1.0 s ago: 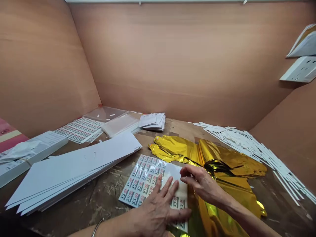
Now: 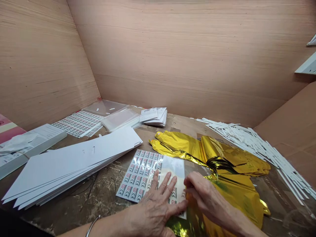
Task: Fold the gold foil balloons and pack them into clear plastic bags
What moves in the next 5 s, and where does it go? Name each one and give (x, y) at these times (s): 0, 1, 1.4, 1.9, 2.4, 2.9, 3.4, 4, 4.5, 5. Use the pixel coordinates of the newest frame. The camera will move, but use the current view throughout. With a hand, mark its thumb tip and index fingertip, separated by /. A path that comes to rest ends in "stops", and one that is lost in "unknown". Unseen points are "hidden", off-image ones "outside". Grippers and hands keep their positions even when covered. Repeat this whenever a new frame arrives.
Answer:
sheet of CE warning stickers: (151, 180) (150, 172) (151, 171) (151, 171) (151, 171) (151, 171) (152, 177) (150, 181) (151, 179) (153, 178)
stack of gold foil balloons: (220, 171) (213, 162) (213, 161) (210, 161) (211, 162) (212, 163) (217, 173) (212, 173) (212, 173) (210, 162)
left hand: outside/(189, 203) (171, 188)/(176, 180) (166, 167)/(166, 155) (162, 152)/(161, 151) (165, 149)/(167, 147) (168, 154)/(165, 149) (174, 201)/(176, 178) outside/(182, 205) outside/(181, 204) (168, 171)/(165, 150)
right hand: (189, 188)/(188, 192) (166, 134)/(165, 133) (163, 137)/(164, 140) (167, 140)/(165, 143) (167, 138)/(167, 137) (183, 126)/(183, 131) (235, 162)/(234, 159) (173, 188)/(169, 187) (178, 186)/(177, 190) (166, 135)/(165, 134)

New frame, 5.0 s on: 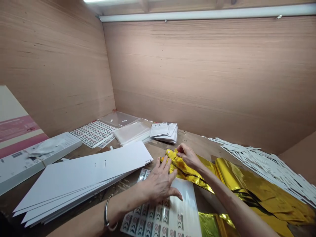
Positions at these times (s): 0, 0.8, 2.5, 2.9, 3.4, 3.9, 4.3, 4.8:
sheet of CE warning stickers: (162, 208) (162, 208) (158, 202) (156, 197) (156, 200) (161, 202) stops
stack of gold foil balloons: (235, 196) (231, 190) hidden (235, 206) (235, 206) (235, 206) (229, 193) (228, 191)
left hand: (185, 202)/(179, 172) (176, 174)/(172, 161) outside/(183, 234) outside/(189, 234) outside (184, 216)/(177, 188) (182, 189)/(174, 171) (184, 186)/(176, 172)
right hand: (179, 154)/(178, 153) (173, 160)/(174, 161) unknown

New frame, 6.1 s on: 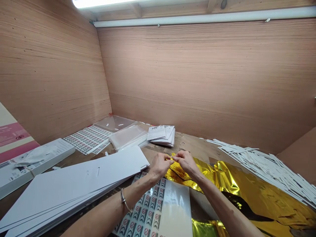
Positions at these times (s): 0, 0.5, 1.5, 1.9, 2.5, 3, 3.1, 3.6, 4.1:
sheet of CE warning stickers: (157, 208) (157, 208) (157, 208) (157, 208) (157, 208) (158, 217) (158, 209) (151, 184) (151, 183)
stack of gold foil balloons: (228, 197) (227, 197) (226, 202) (229, 203) (231, 204) (243, 224) stops
left hand: (171, 161)/(171, 165) (167, 166)/(169, 171) (163, 161)/(168, 162) (161, 173)/(165, 173) (164, 161)/(165, 165) (185, 210)/(185, 207) (183, 229)/(185, 212) (180, 206)/(179, 183) (180, 210)/(179, 183)
right hand: (172, 157)/(173, 161) (175, 158)/(173, 161) (172, 170)/(172, 169) (187, 156)/(186, 160) (263, 175)/(267, 178) (195, 233)/outside (196, 219)/(192, 227) (187, 196)/(183, 198) (183, 192)/(183, 198)

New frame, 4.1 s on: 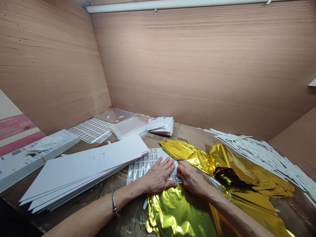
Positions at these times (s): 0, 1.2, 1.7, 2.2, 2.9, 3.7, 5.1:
sheet of CE warning stickers: (152, 167) (156, 171) (156, 170) (156, 170) (159, 172) (155, 166) (188, 151)
stack of gold foil balloons: (222, 184) (211, 172) (211, 171) (212, 172) (216, 172) (215, 180) (215, 180)
left hand: (177, 185)/(177, 165) (174, 166)/(171, 159) (173, 165)/(170, 159) (173, 161)/(170, 160) (163, 138)/(161, 138) (148, 205)/(148, 174) (168, 182)/(168, 166)
right hand: (180, 173)/(180, 177) (166, 140)/(167, 140) (167, 142)/(167, 141) (166, 142)/(166, 141) (169, 142)/(168, 143) (179, 185)/(171, 179) unknown

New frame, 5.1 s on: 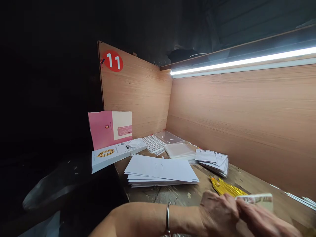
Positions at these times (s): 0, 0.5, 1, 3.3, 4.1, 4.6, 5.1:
sheet of CE warning stickers: (254, 203) (161, 130) (159, 143) stops
stack of gold foil balloons: (227, 189) (227, 189) outside outside outside outside outside
left hand: (227, 221)/(226, 203) (169, 135)/(169, 137) outside/(311, 234) (261, 208)/(263, 215) (257, 210)/(258, 214) (262, 219)/(267, 228) outside

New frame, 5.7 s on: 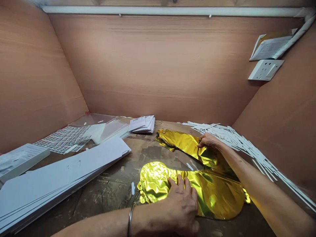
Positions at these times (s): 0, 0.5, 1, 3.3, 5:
stack of gold foil balloons: (202, 170) (204, 169) (194, 143) (177, 140) (188, 139)
stack of long white cards: (64, 178) (64, 178) (64, 178) (76, 172) (107, 144)
left hand: (198, 223)/(195, 191) (185, 212)/(190, 185) (183, 162)/(184, 154) (22, 196)/(26, 187) (142, 153)/(145, 143)
right hand: (198, 146)/(198, 144) (199, 144)/(200, 142) (191, 128)/(193, 126) (118, 148)/(123, 143) (207, 143)/(205, 139)

